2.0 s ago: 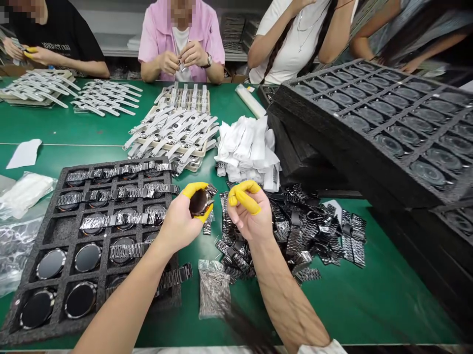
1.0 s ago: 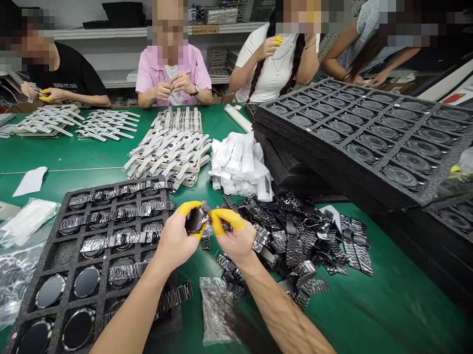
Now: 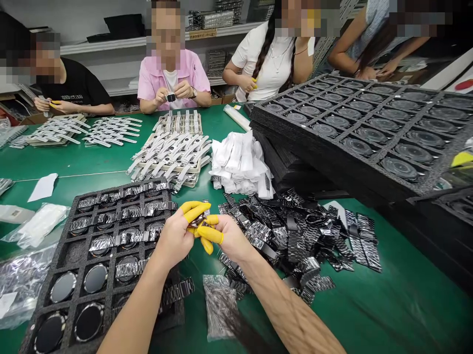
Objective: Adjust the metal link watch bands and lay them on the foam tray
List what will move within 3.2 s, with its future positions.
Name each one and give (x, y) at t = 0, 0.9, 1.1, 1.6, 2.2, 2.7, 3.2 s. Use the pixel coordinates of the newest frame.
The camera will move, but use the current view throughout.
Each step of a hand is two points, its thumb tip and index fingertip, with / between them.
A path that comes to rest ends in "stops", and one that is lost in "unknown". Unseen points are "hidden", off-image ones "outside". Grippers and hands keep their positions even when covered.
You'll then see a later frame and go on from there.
black watch with metal link band: (198, 219) (197, 222) (197, 222) (201, 227) (168, 239) (67, 254) (54, 263)
left hand: (189, 227)/(210, 206) (201, 225)/(210, 213) (201, 226)/(210, 213) (194, 214)/(206, 202) (155, 234)/(169, 226) (58, 255)/(77, 247) (56, 267)/(72, 244)
right hand: (198, 232)/(200, 237) (201, 219)/(202, 227) (201, 219)/(200, 227) (212, 210)/(204, 216) (194, 237)/(183, 221) (179, 259)/(172, 229) (221, 215)/(218, 202)

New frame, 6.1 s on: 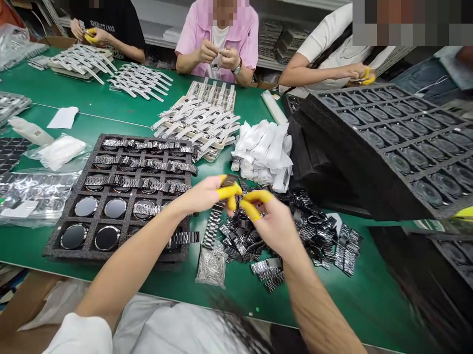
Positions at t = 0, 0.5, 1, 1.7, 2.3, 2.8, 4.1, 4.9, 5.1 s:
round black watch case: (115, 208) (115, 208) (115, 208) (115, 208) (115, 208) hidden (222, 176) stops
black metal link band: (217, 211) (210, 185) (219, 177) (228, 177) (221, 183) (263, 191) (230, 184) (229, 186) (231, 188)
left hand: (238, 191)/(239, 196) (215, 165)/(230, 172) (232, 176)/(223, 177) (235, 177)/(232, 178) (231, 173)/(230, 182) (178, 187)/(175, 178) (211, 182)/(238, 168) (211, 180)/(237, 167) (221, 180)/(241, 168)
right hand: (239, 205)/(237, 204) (220, 222)/(218, 228) (228, 199)/(231, 201) (241, 180)/(238, 175) (237, 175)/(234, 172) (279, 180)/(261, 185) (232, 180)/(225, 193) (232, 178)/(227, 191) (238, 172)/(232, 187)

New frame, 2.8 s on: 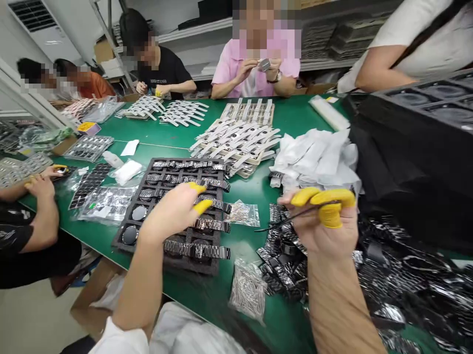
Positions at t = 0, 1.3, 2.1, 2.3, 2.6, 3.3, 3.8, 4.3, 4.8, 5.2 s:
round black watch case: hidden (255, 193) (254, 191) (256, 190) (259, 192) (222, 166) (234, 177) (236, 179) (253, 193) (252, 196)
black metal link band: (299, 211) (261, 202) (260, 203) (262, 206) (263, 209) (234, 199) (239, 197) (242, 199) (263, 188) (265, 190)
left hand: (209, 201)/(207, 193) (243, 199)/(272, 185) (243, 197)/(271, 184) (253, 198)/(275, 185) (262, 197)/(276, 191) (236, 166)/(224, 162) (251, 177)/(245, 181) (258, 180)/(251, 186) (247, 201)/(260, 180) (244, 202)/(261, 181)
right hand: (317, 200)/(298, 204) (262, 197)/(257, 211) (263, 195)/(260, 209) (269, 190)/(265, 205) (266, 193)/(264, 206) (243, 202)/(244, 204) (249, 229)/(250, 229) (257, 260)/(252, 263) (281, 199)/(285, 202) (276, 192)/(279, 191)

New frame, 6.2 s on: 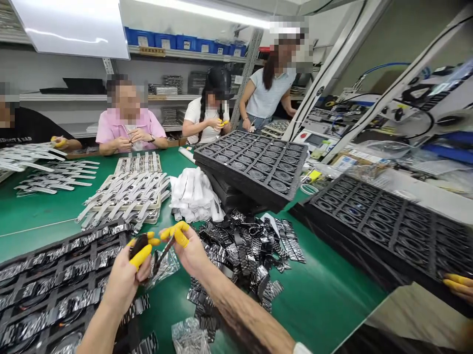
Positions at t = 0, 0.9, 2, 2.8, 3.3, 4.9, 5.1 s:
round black watch case: (139, 247) (154, 254) (155, 257) (156, 259) (148, 244) outside outside
black metal link band: (160, 258) (157, 267) (159, 270) (160, 271) (164, 251) outside outside
left hand: (151, 246)/(154, 244) (143, 262)/(165, 238) (157, 257)/(167, 242) (158, 259)/(167, 243) (152, 248)/(148, 230) outside outside/(69, 311)
right hand: (177, 232)/(173, 234) (154, 261)/(159, 270) (160, 250)/(162, 262) (158, 251)/(162, 262) (150, 265)/(151, 244) (197, 248)/(199, 240) (197, 243)/(196, 239)

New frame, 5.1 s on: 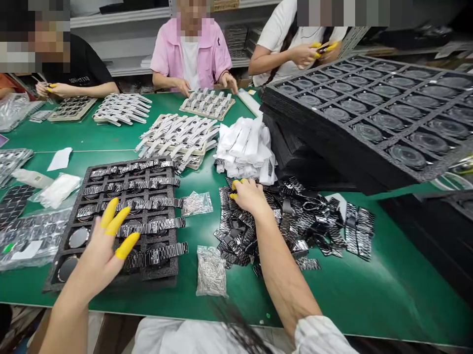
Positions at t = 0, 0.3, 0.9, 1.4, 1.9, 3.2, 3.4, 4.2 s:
black metal link band: (235, 194) (238, 193) (198, 188) (202, 186) (202, 183) (206, 192) (201, 196) (217, 207)
left hand: (133, 234)/(132, 206) (209, 213)/(213, 188) (207, 180)/(212, 180) (207, 182)/(213, 186) (205, 180)/(214, 184) (213, 187)/(219, 187) (206, 183)/(221, 190) (81, 247)/(86, 242)
right hand: (234, 194)/(233, 191) (237, 191)/(240, 193) (219, 245)/(216, 248) (216, 261)/(215, 266) (216, 244)/(217, 250) (213, 176)/(219, 180) (217, 184)/(219, 177) (230, 188)/(227, 189)

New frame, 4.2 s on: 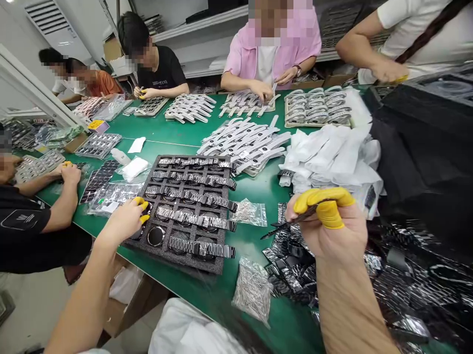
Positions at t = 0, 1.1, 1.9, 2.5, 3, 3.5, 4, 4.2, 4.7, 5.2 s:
round black watch case: (146, 208) (255, 195) (249, 191) (254, 194) (237, 180) (233, 182) (232, 183) (244, 190) (255, 203) (251, 200)
black metal link band: (293, 220) (259, 208) (254, 217) (255, 218) (239, 206) (239, 197) (239, 200) (254, 184) (264, 202) (264, 202)
left hand: (144, 214)/(147, 212) (239, 202)/(268, 192) (237, 203)/(266, 191) (255, 206)/(272, 196) (248, 184)/(231, 176) (252, 182)/(240, 176) (255, 184)/(247, 187) (264, 202)/(259, 185) (267, 221)/(271, 203) (268, 221)/(269, 202)
right hand: (324, 204)/(312, 204) (248, 204)/(250, 221) (259, 197)/(252, 210) (258, 198)/(254, 211) (246, 205)/(248, 205) (260, 272)/(257, 274) (269, 272)/(265, 279) (261, 246)/(270, 251) (278, 202)/(279, 204) (268, 206)/(269, 204)

